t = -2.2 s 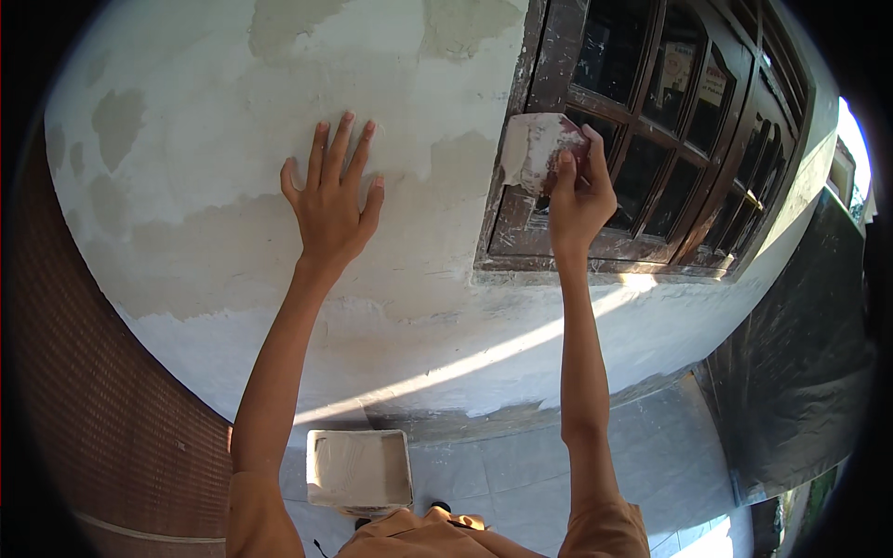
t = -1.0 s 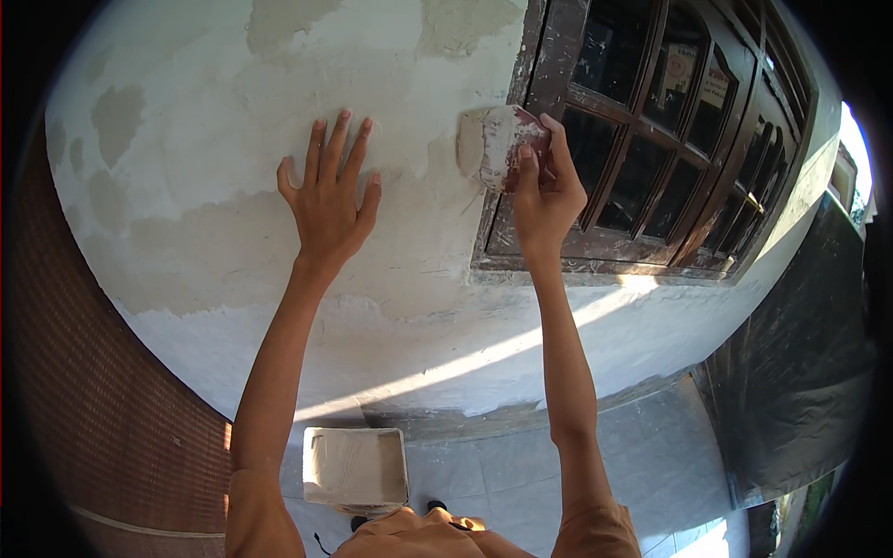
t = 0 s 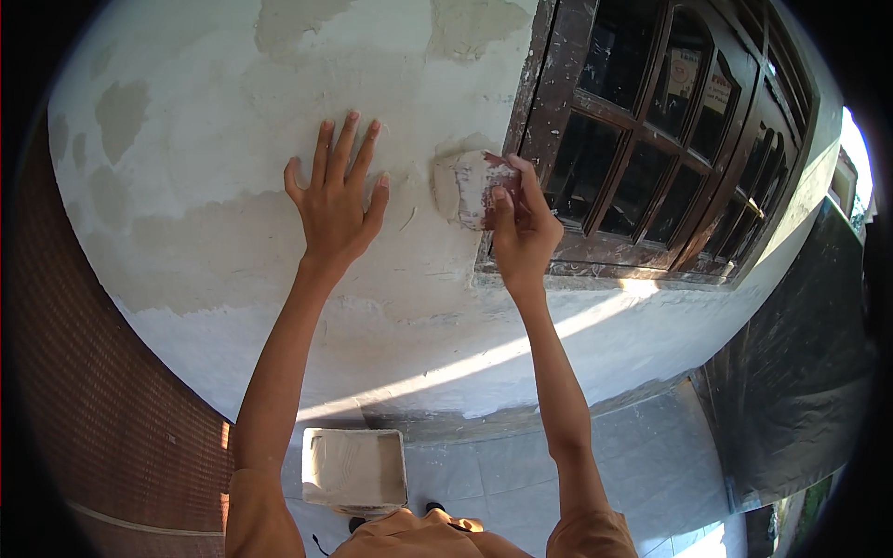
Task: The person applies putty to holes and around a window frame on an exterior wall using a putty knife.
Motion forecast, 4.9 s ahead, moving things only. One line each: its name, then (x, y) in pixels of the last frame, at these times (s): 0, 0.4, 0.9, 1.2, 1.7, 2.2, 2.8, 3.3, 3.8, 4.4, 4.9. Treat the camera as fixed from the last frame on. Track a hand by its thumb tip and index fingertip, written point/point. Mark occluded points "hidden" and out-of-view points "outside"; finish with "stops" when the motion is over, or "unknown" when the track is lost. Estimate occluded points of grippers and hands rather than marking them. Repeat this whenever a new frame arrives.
red putty scraper: (479, 190) (483, 197) (549, 213) (545, 209) (524, 155) (491, 176) (455, 271) (351, 450) (343, 488) (332, 490) (334, 490)
right hand: (520, 190)/(536, 160) (506, 201)/(522, 173) (559, 218)/(577, 197) (552, 209)/(571, 184) (552, 162)/(571, 135) (527, 179)/(543, 151) (476, 274)/(497, 240) (362, 447)/(366, 428) (349, 484)/(349, 472) (339, 486)/(341, 477) (339, 486)/(344, 476)

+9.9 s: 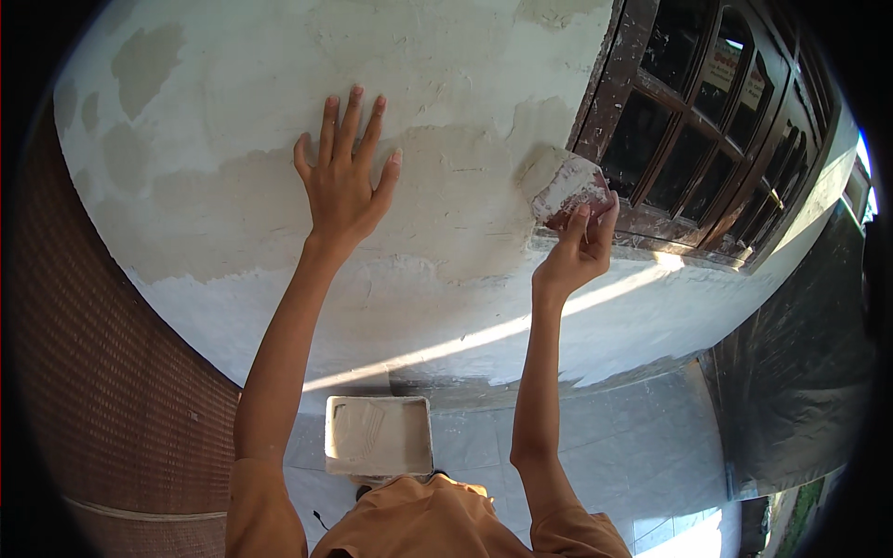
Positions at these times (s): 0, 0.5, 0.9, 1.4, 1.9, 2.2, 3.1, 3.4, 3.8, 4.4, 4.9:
red putty scraper: (568, 188) (477, 182) (515, 180) (591, 207) (502, 179) (517, 179) (530, 185) (457, 180) (544, 229) (398, 435) (365, 457)
right hand: (568, 202)/(592, 184) (513, 198)/(534, 173) (551, 204)/(574, 185) (590, 222)/(615, 210) (542, 196)/(565, 174) (552, 194)/(574, 174) (544, 203)/(565, 184) (491, 192)/(508, 164) (564, 247)/(589, 226) (408, 437)/(422, 420) (372, 456)/(377, 448)

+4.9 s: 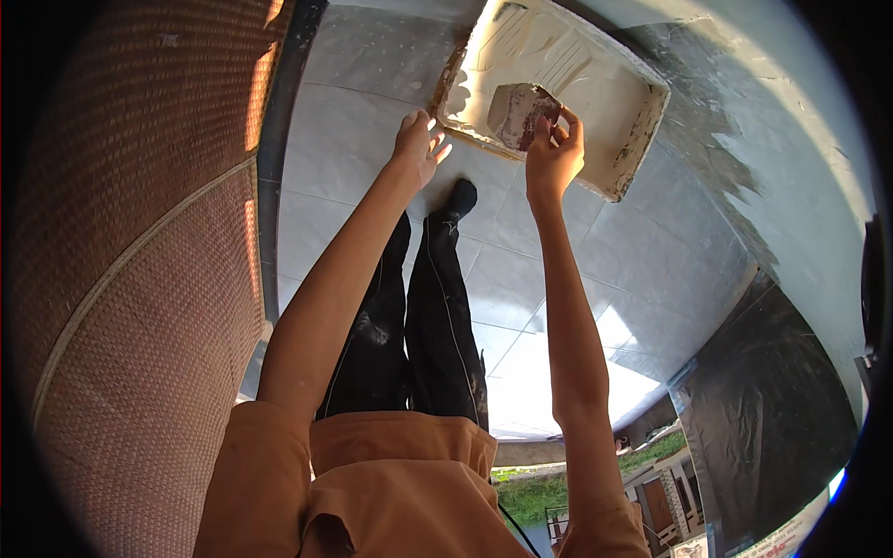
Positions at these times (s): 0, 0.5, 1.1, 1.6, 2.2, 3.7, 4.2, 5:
red putty scraper: (523, 116) (493, 106) (483, 106) (480, 109) (645, 88) hidden hidden hidden
left hand: (424, 110)/(419, 111) (440, 117)/(446, 112) (440, 121)/(445, 114) (434, 117)/(443, 114) outside unknown
right hand: (543, 120)/(556, 111) (508, 105)/(519, 96) (500, 106)/(516, 100) (502, 110)/(515, 105) (671, 123)/(670, 102) unknown

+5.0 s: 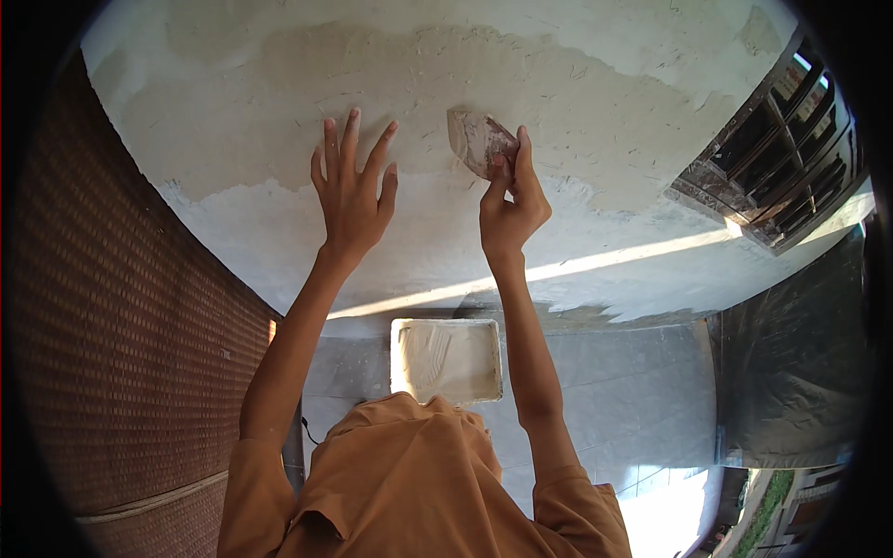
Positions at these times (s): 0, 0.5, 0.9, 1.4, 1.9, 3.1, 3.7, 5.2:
red putty scraper: (483, 144) (504, 142) (486, 140) (543, 150) (580, 173) (511, 138) (598, 172) (464, 138)
right hand: (504, 161)/(523, 132) (524, 163)/(548, 139) (511, 157)/(533, 135) (563, 170)/(587, 156) (584, 187)/(604, 177) (532, 158)/(554, 142) (598, 184)/(618, 178) (490, 153)/(507, 131)

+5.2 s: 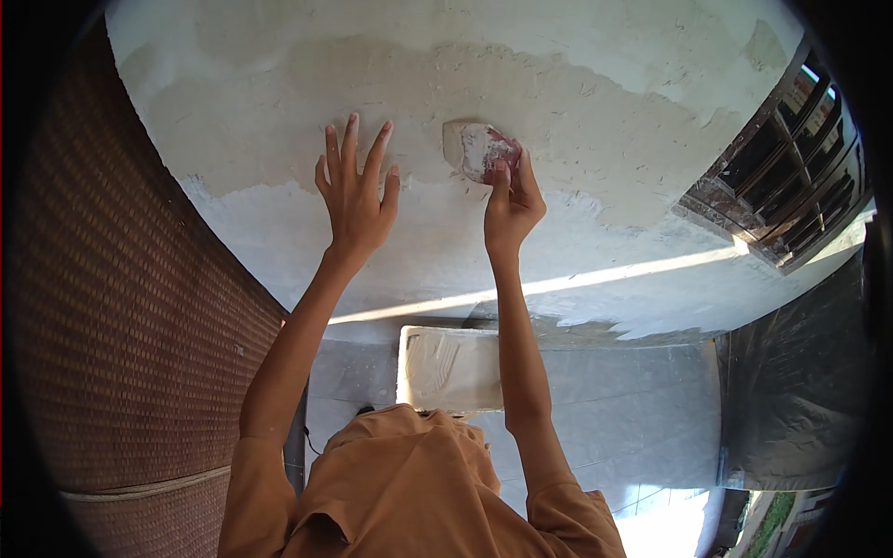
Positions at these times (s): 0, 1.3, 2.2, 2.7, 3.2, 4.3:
red putty scraper: (481, 152) (477, 154) (475, 162) (515, 180) (558, 192) (506, 142)
right hand: (505, 167)/(522, 147) (495, 168)/(514, 148) (491, 176)/(510, 157) (532, 196)/(548, 183) (571, 207)/(584, 199) (524, 158)/(545, 137)

